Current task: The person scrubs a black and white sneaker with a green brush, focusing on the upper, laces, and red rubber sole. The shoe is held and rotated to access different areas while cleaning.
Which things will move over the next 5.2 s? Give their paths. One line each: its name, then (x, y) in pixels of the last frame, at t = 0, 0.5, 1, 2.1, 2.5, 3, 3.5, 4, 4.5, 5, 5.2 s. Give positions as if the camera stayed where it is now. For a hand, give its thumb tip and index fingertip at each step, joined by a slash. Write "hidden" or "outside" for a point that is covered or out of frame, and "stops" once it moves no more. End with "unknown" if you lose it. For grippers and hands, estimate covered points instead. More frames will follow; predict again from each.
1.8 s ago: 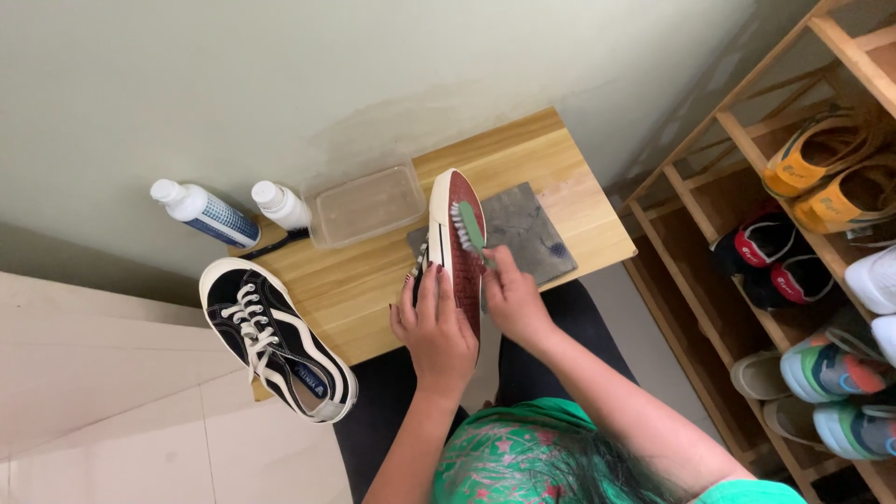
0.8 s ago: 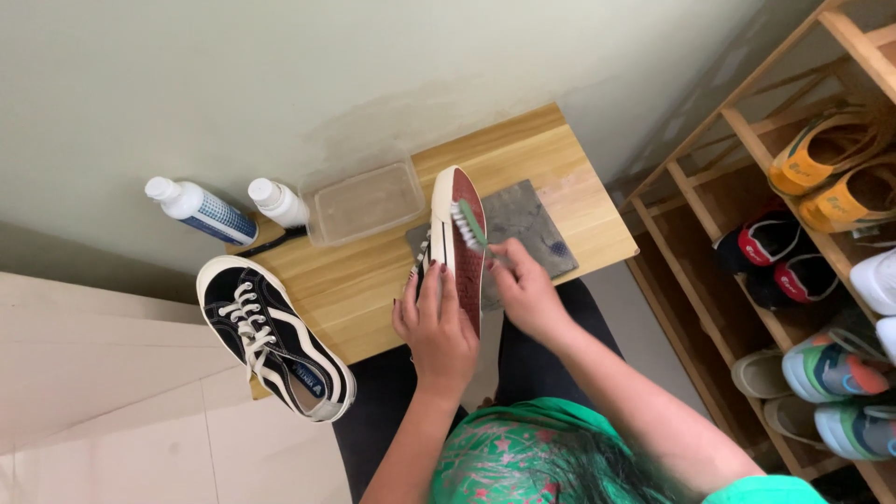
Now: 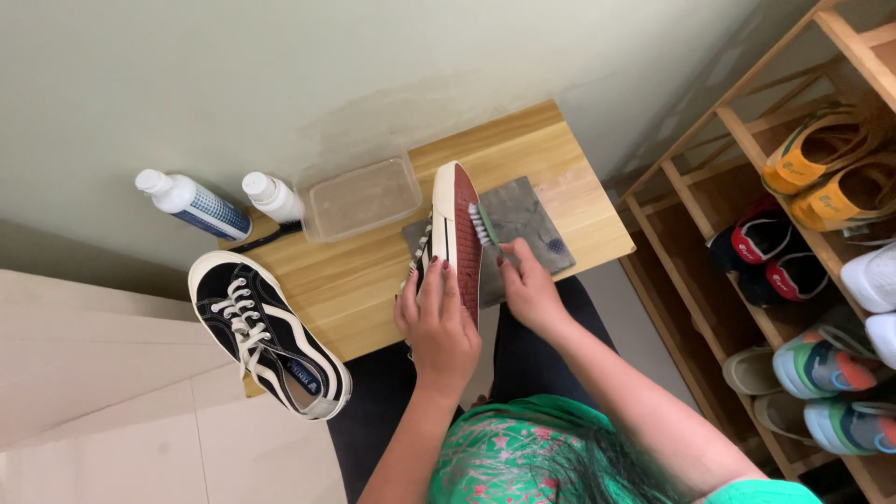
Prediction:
green scrub brush: (491, 237) (495, 238) (497, 229) (491, 230) (494, 243) (487, 243) (487, 238) (471, 243) (484, 246) stops
right hand: (503, 261)/(495, 250) (504, 257)/(499, 247) (503, 251)/(498, 238) (499, 258)/(493, 244) (505, 270)/(499, 258) (499, 269)/(493, 256) (500, 264)/(494, 252) (484, 275)/(479, 260) (493, 277)/(488, 265) (497, 276)/(490, 264) (499, 281)/(493, 263)

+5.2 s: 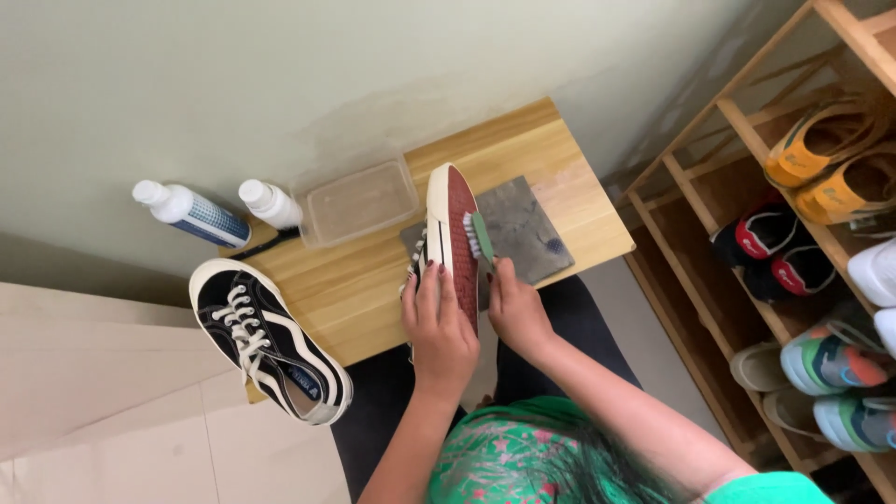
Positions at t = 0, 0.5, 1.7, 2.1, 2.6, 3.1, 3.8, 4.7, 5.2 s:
green scrub brush: (484, 248) (483, 245) (367, 201) (357, 220) (418, 182) (480, 244) (489, 243) (485, 234) (491, 223)
right hand: (497, 282)/(491, 265) (494, 284)/(490, 265) (388, 205)/(378, 205) (377, 219)/(380, 227) (450, 209)/(432, 186) (499, 274)/(489, 251) (503, 274)/(491, 253) (499, 263)/(489, 248) (498, 248)/(490, 235)

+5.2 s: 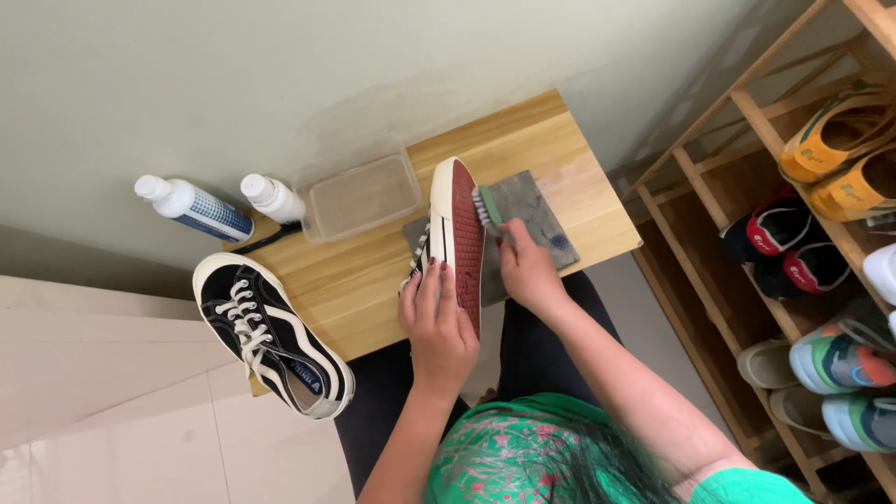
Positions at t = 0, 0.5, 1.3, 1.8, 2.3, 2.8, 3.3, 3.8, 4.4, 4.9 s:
green scrub brush: (494, 218) (490, 213) (480, 243) (492, 246) (481, 242) (474, 236) (470, 238) (468, 234) (476, 238) (489, 248)
right hand: (501, 244)/(494, 230) (497, 237)/(492, 226) (495, 273)/(488, 259) (501, 271)/(496, 262) (493, 273)/(485, 259) (487, 272)/(480, 262) (484, 274)/(480, 263) (482, 268)/(482, 262) (493, 273)/(488, 264) (503, 281)/(496, 273)

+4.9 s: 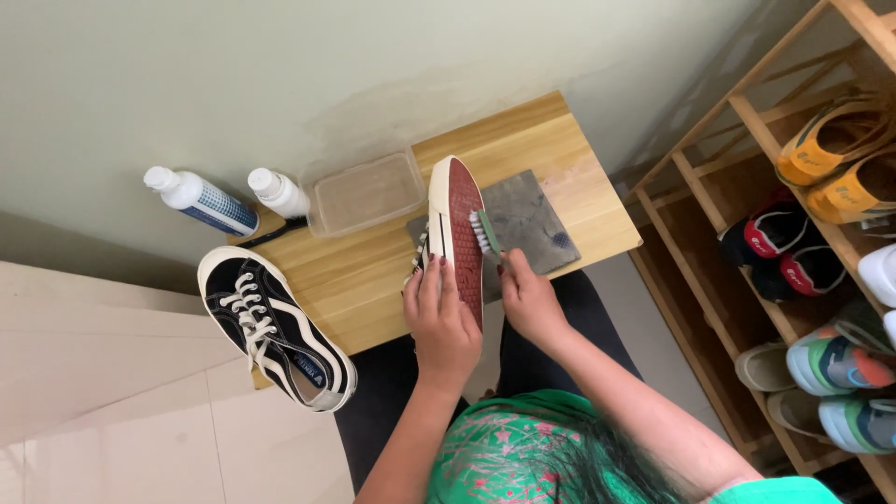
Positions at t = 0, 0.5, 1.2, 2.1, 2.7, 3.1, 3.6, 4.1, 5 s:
green scrub brush: (491, 244) (495, 249) (485, 252) (492, 234) (487, 215) (488, 240) (487, 248) (491, 250) (488, 261)
right hand: (505, 276)/(498, 268) (506, 278)/(501, 266) (496, 284)/(488, 270) (503, 263)/(495, 251) (494, 235)/(491, 228) (497, 271)/(493, 260) (499, 278)/(493, 265) (503, 278)/(500, 269) (504, 288)/(498, 279)

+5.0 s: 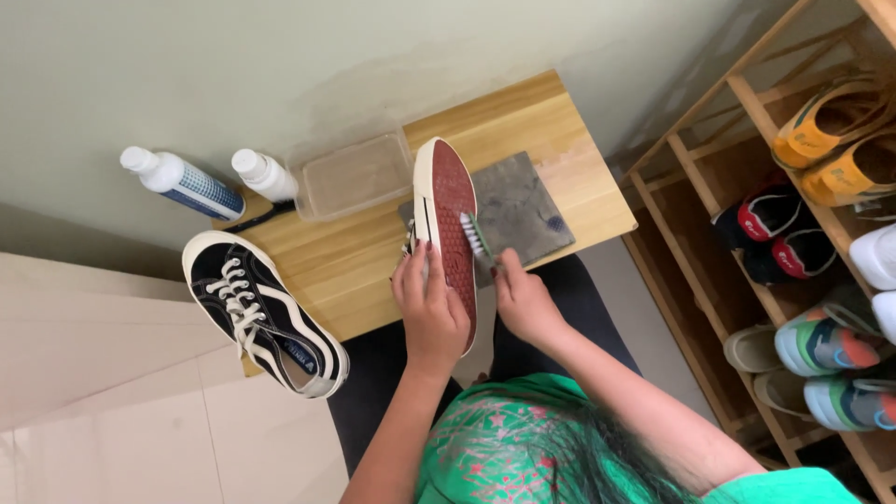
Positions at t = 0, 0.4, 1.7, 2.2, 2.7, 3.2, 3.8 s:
green scrub brush: (482, 248) (469, 248) (479, 224) (483, 215) (488, 211) (490, 204) (495, 206)
right hand: (498, 275)/(492, 266) (486, 282)/(479, 274) (490, 256)/(486, 247) (494, 243)/(487, 232) (499, 239)/(494, 227) (499, 234)/(498, 221) (507, 229)/(504, 224)

